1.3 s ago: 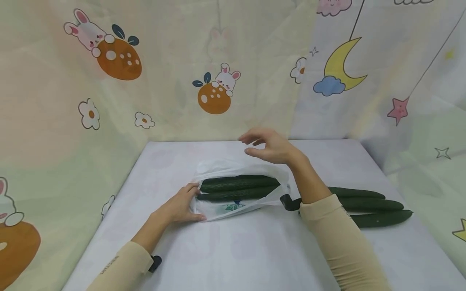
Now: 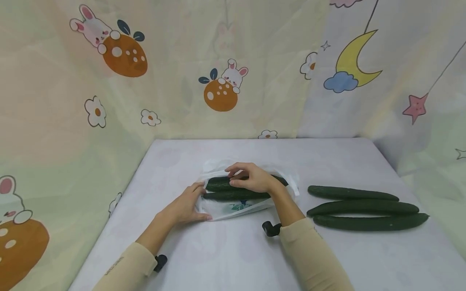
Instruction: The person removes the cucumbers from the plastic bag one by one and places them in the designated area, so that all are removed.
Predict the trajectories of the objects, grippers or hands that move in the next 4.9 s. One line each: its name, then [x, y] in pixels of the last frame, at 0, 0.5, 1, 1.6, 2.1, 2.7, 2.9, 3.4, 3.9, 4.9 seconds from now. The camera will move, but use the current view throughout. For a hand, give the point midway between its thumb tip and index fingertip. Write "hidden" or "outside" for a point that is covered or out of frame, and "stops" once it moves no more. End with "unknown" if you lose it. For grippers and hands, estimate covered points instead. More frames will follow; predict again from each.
long pointed green cucumber: [240, 195] [240, 195] [238, 198] [237, 201] [237, 196] [234, 190] [232, 189] [227, 179] [221, 164] [260, 147]
right hand: [229, 178] [232, 188] [234, 198] [234, 203] [231, 199] [227, 192] [225, 190] [220, 177] [216, 161] [249, 135]

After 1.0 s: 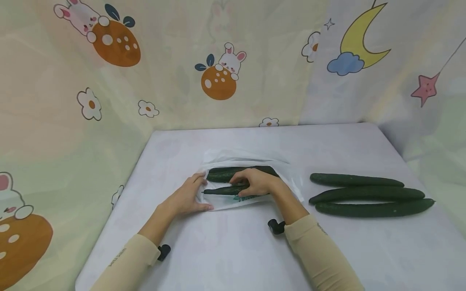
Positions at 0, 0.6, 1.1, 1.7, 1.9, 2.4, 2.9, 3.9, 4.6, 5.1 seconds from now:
long pointed green cucumber: [237, 191] [237, 194] [236, 189] [233, 183] [230, 182] [224, 173] [216, 158] [257, 139] [299, 151] [328, 156]
white plastic bag: [249, 198] [249, 200] [249, 198] [248, 196] [247, 195] [244, 192] [241, 190] [247, 187] stops
right hand: [235, 190] [235, 195] [232, 191] [227, 184] [224, 182] [218, 169] [214, 154] [247, 125] [287, 134] [313, 144]

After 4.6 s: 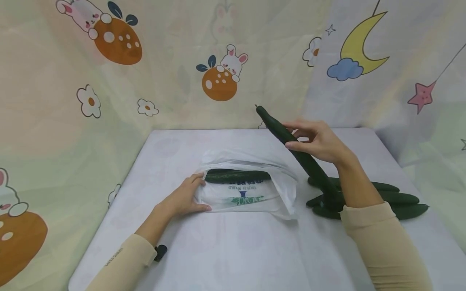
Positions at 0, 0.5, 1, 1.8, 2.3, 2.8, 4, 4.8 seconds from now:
long pointed green cucumber: [300, 154] [327, 159] [333, 161] [342, 170] [342, 174] [347, 176] stops
right hand: [287, 136] [312, 147] [318, 156] [326, 172] [325, 172] [304, 156] [229, 143] [211, 153]

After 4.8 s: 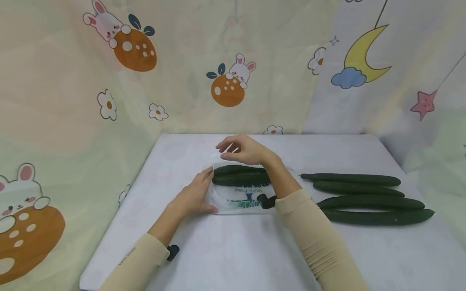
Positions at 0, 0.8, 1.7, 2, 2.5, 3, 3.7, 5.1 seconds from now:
green cucumber with curved tip: [242, 179] [242, 179] [242, 182] [242, 182] [244, 186] [245, 189] [246, 179] [265, 143]
white plastic bag: [246, 191] [248, 190] [251, 191] [250, 192] [251, 195] [252, 198] [251, 193] [254, 186]
left hand: [217, 192] [218, 193] [218, 194] [218, 194] [217, 194] [217, 194] [218, 194] [215, 206]
right hand: [221, 154] [225, 173] [239, 181] [241, 184] [243, 189] [244, 192] [242, 182] [262, 142]

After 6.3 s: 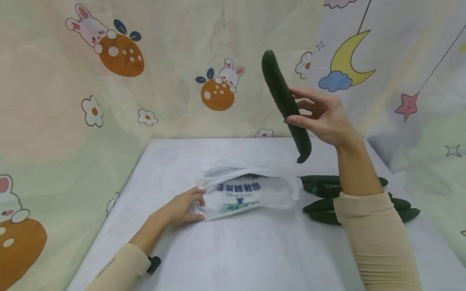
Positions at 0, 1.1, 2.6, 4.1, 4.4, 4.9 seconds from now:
green cucumber with curved tip: [287, 107] [323, 140] [330, 165] [323, 176] stops
right hand: [291, 107] [319, 141] [315, 170] [284, 162] [275, 159] [257, 157]

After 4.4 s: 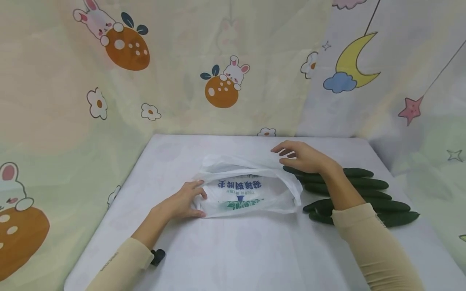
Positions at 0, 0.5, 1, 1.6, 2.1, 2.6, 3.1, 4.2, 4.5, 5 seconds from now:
dark green cucumber: [252, 175] [252, 175] [252, 175] [252, 175] [252, 175] [231, 174] [236, 178] [244, 184] stops
right hand: [278, 158] [260, 155] [239, 162] [228, 194] [227, 187] [230, 178] [234, 180] [241, 187] [239, 186] [235, 183]

